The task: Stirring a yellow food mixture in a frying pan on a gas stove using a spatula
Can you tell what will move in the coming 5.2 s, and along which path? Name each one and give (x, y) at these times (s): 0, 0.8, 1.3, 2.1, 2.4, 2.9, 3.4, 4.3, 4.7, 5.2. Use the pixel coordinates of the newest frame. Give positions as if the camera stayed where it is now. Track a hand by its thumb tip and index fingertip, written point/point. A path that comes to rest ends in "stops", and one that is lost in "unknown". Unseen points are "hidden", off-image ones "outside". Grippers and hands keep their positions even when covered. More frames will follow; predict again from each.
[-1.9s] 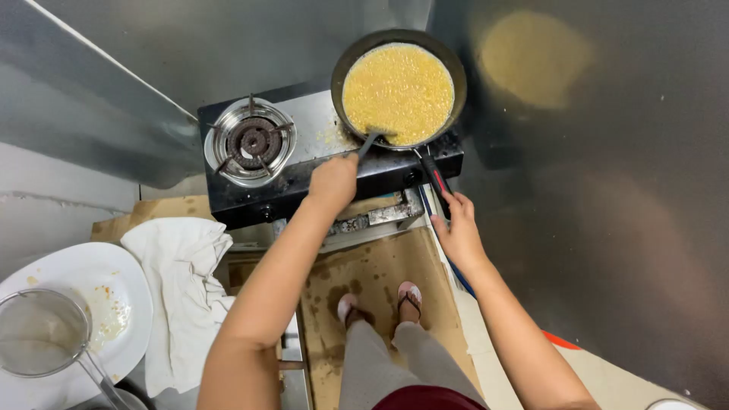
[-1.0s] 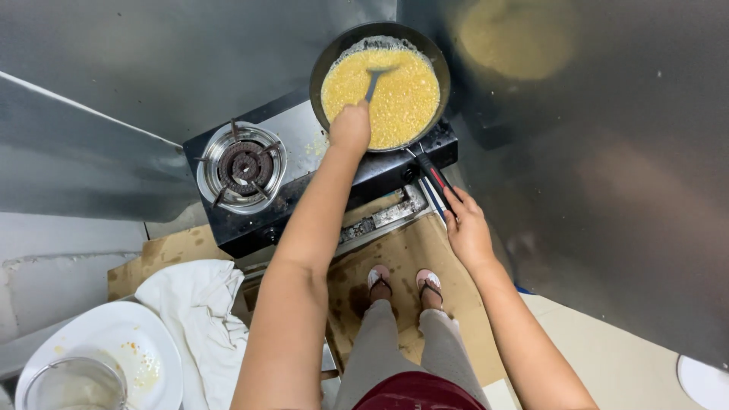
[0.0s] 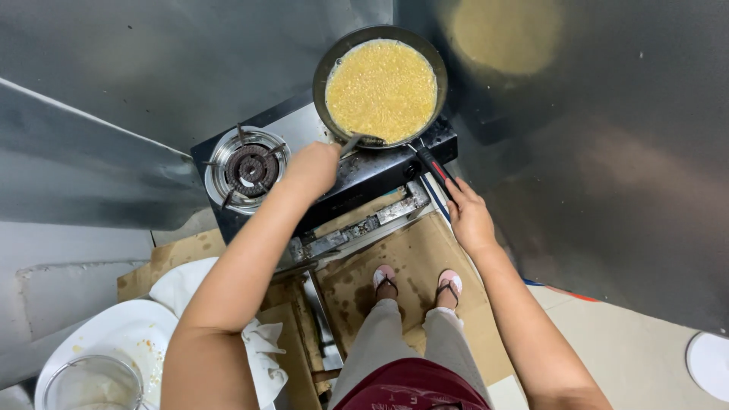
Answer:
dark gray spatula: (347, 146) (373, 117) (370, 115) (387, 120) (365, 135) (376, 138) (376, 117) (345, 92) (339, 119) (366, 136)
left hand: (329, 161)/(333, 162) (365, 144)/(366, 143) (364, 142)/(364, 141) (382, 147)/(381, 147) (369, 161)/(368, 163) (380, 163)/(379, 165) (370, 144)/(371, 145) (335, 114)/(335, 109) (321, 138)/(329, 138) (343, 163)/(348, 157)

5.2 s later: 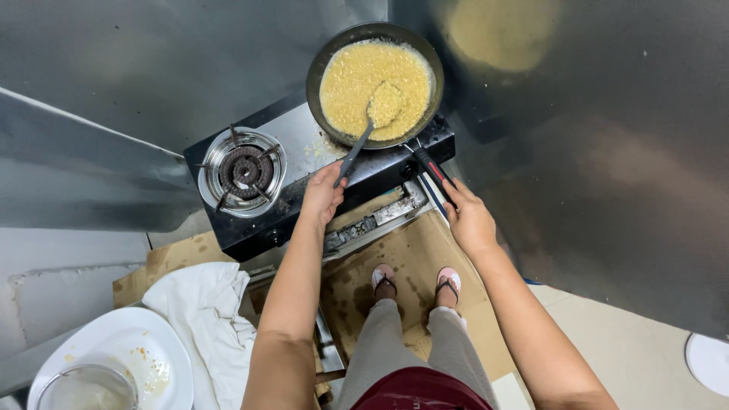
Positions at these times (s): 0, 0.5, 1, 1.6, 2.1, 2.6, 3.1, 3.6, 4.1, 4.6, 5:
dark gray spatula: (361, 140) (356, 127) (369, 133) (361, 115) (356, 123) (361, 131) (376, 142) (381, 133) (382, 118) (341, 147) (351, 105)
left hand: (338, 167)/(343, 162) (336, 167)/(336, 157) (360, 163)/(360, 158) (359, 143)/(358, 143) (360, 152)/(360, 155) (368, 162)/(366, 162) (385, 171)/(384, 174) (386, 160)/(386, 163) (382, 149)/(382, 151) (319, 163)/(321, 168) (338, 129)/(339, 131)

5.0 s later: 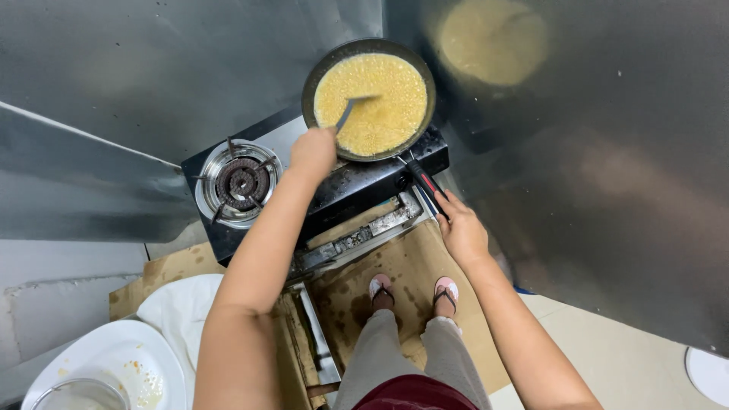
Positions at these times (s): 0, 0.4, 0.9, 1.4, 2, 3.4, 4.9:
dark gray spatula: (343, 118) (358, 94) (349, 150) (345, 157) (358, 130) (351, 132) (337, 136)
left hand: (331, 141)/(331, 143) (350, 117)/(352, 122) (329, 175)/(336, 179) (330, 179)/(332, 183) (351, 158)/(350, 160) (352, 161)/(350, 161) (319, 157)/(326, 153)

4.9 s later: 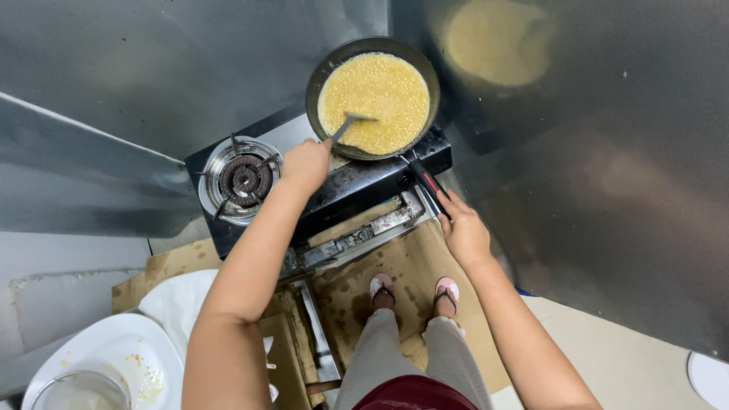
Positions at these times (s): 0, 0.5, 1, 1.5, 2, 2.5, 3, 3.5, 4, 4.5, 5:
dark gray spatula: (339, 132) (358, 97) (341, 144) (345, 151) (326, 101) (358, 144) (350, 166) (352, 145) (353, 147) (359, 149) (368, 151)
left hand: (321, 154)/(328, 150) (349, 120)/(350, 118) (321, 165)/(326, 169) (327, 168)/(332, 171) (320, 125)/(320, 117) (346, 172)/(349, 164) (336, 191)/(344, 185) (351, 176)/(351, 177) (354, 177)/(355, 184) (362, 177)/(363, 184) (372, 180)/(373, 182)
right hand: (441, 216)/(437, 192) (442, 216)/(436, 191) (442, 217)/(436, 192) (442, 217)/(437, 192) (441, 216)/(436, 192) (441, 217)/(437, 192) (437, 214)/(437, 187) (432, 201)/(431, 177) stops

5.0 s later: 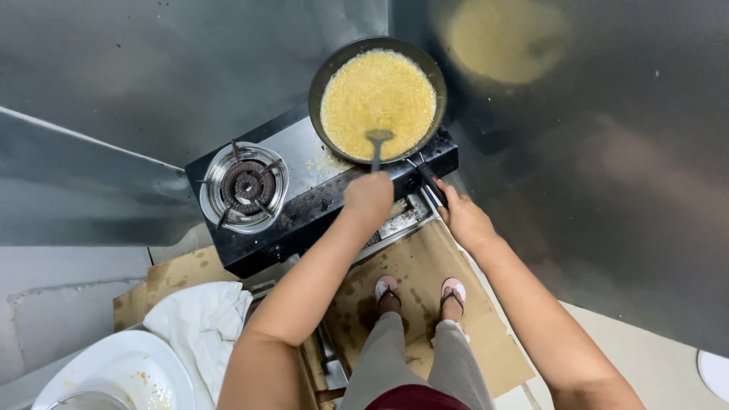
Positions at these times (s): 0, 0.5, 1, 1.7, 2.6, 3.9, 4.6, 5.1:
dark gray spatula: (376, 157) (376, 148) (335, 161) (357, 90) (352, 151) (392, 131) (371, 141) (377, 147)
left hand: (380, 186)/(381, 188) (377, 178)/(377, 176) (313, 179)/(314, 185) (352, 117)/(354, 110) (331, 169)/(339, 177) (392, 159)/(392, 161) (381, 169)/(383, 175) (390, 170)/(391, 178)

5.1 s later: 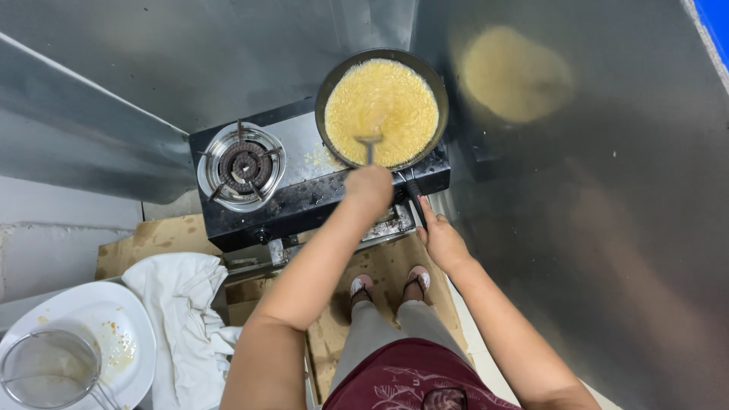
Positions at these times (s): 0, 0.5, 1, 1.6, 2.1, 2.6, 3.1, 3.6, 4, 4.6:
dark gray spatula: (370, 155) (385, 151) (338, 146) (343, 102) (353, 152) (367, 133) (360, 137) (367, 153) (357, 126) (363, 161)
left hand: (378, 180)/(378, 186) (388, 178)/(389, 178) (319, 152)/(320, 161) (315, 114)/(316, 123) (330, 166)/(333, 167) (362, 159)/(363, 162) (362, 164)/(363, 168) (375, 179)/(375, 185) (354, 149)/(351, 148) (349, 186)/(355, 178)

